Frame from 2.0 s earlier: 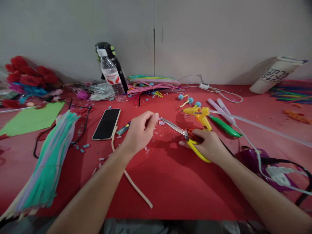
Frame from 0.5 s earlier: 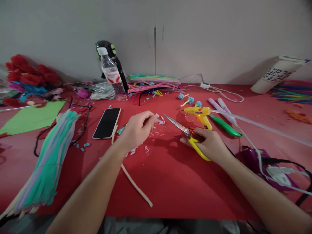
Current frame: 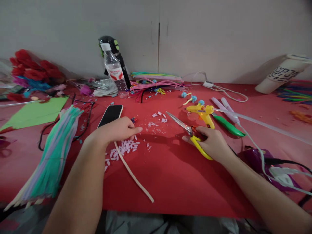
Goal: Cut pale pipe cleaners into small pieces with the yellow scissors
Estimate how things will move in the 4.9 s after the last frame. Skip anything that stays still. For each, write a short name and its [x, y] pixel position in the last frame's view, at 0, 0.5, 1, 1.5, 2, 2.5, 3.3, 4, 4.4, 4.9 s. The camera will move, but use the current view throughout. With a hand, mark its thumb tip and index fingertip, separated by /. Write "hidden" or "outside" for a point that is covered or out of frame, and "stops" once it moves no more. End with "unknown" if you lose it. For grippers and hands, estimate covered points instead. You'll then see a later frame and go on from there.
small pale pipe cleaner piece: hidden hidden hidden [154, 112] [160, 112] [161, 113] [162, 115] stops
left hand: [141, 131]/[129, 138] [150, 114]/[152, 115] [154, 113]/[153, 115] [155, 114]/[154, 113] [160, 113]/[156, 117] [158, 114]/[157, 118] [159, 115]/[156, 122] stops

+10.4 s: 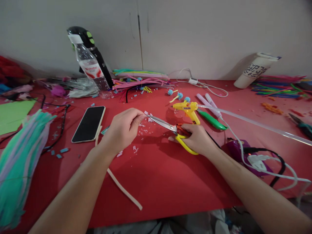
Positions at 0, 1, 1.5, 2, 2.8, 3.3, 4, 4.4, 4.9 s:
left hand: [144, 116]/[144, 120] [142, 116]/[142, 122] [143, 116]/[140, 124] [143, 116]/[140, 124] [143, 115]/[138, 125] [143, 115]/[136, 127] [144, 115]/[142, 125] stops

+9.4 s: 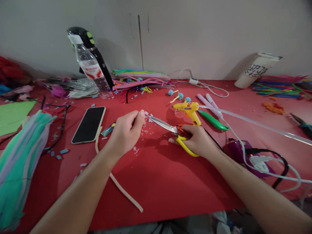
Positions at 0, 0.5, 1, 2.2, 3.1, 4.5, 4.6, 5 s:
small pale pipe cleaner piece: [147, 116] [146, 117] [146, 115] [145, 117] [126, 146] hidden hidden hidden
left hand: [144, 113]/[140, 127] [143, 115]/[142, 122] [142, 116]/[143, 121] [141, 117]/[140, 123] [123, 146]/[122, 147] [138, 116]/[136, 117] [137, 114]/[135, 117] [141, 116]/[139, 116]

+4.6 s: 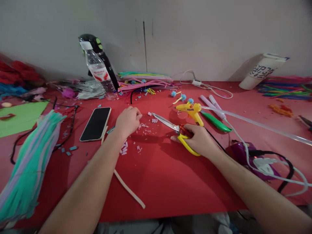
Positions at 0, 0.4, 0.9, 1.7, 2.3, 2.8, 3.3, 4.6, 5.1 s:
left hand: [141, 115]/[139, 117] [144, 116]/[143, 116] [146, 117]/[145, 121] [149, 117]/[146, 124] [148, 117]/[146, 123] [149, 118]/[146, 124] [148, 117]/[146, 123] [148, 116]/[144, 125] [147, 115]/[143, 125]

